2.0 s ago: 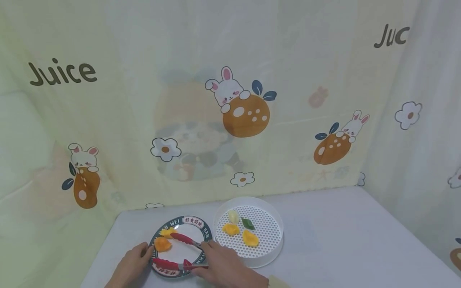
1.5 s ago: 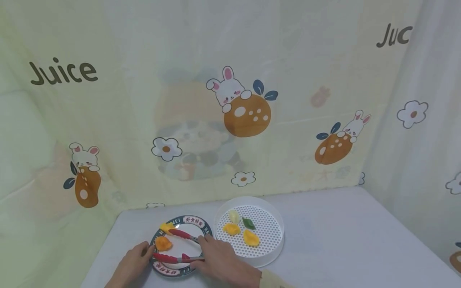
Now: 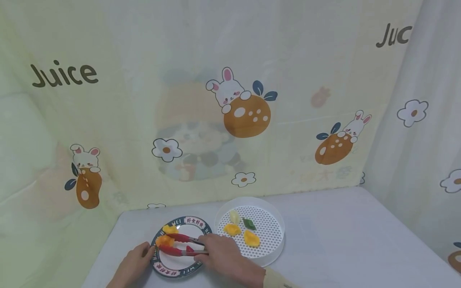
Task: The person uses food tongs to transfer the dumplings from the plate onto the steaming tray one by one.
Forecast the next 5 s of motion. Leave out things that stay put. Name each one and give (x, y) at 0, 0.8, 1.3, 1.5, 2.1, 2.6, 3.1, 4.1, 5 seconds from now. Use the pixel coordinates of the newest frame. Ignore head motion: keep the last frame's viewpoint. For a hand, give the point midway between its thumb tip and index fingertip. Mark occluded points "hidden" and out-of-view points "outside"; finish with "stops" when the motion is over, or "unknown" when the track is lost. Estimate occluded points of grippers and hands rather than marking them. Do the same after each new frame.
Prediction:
red-tipped metal tongs: (188, 246) (198, 244) (208, 244) (211, 244) (228, 239) (245, 236) (254, 245) (259, 223) (237, 225)
orange dumpling: (165, 241) (174, 237) (183, 237) (186, 236) (201, 230) (220, 226) (230, 240) (236, 244) (236, 244)
right hand: (204, 249) (215, 246) (224, 247) (228, 247) (244, 243) (261, 240) (270, 247) (272, 227) (251, 228)

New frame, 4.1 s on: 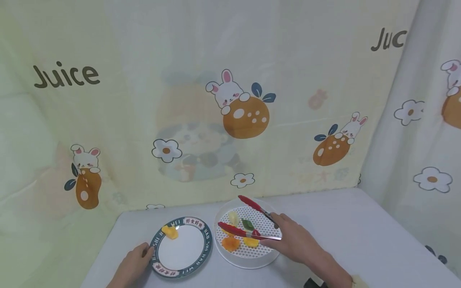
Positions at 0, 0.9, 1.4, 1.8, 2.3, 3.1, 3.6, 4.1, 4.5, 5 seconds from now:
red-tipped metal tongs: (258, 223) (236, 225) (219, 227) (206, 232) (196, 235) (191, 238) (188, 238) (188, 236) (189, 235) (202, 234)
yellow dumpling: (170, 232) (170, 232) (170, 232) (170, 232) (170, 232) (170, 232) (170, 232) (169, 232) (169, 228) (179, 227)
right hand: (271, 227) (250, 228) (234, 230) (223, 233) (214, 236) (208, 241) (206, 241) (206, 240) (208, 239) (221, 237)

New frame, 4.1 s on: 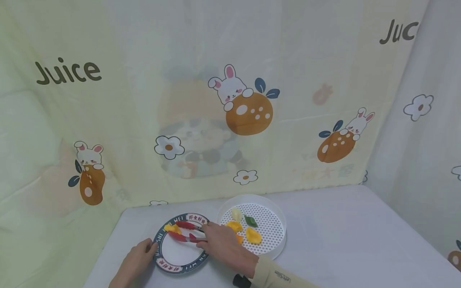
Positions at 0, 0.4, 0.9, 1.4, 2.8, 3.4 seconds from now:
red-tipped metal tongs: (191, 233) (192, 231) (205, 231) (226, 221) (274, 220) hidden
yellow dumpling: (172, 229) (172, 225) (182, 223) (201, 212) (256, 213) (256, 214)
right hand: (209, 237) (211, 235) (223, 234) (242, 227) (290, 227) unknown

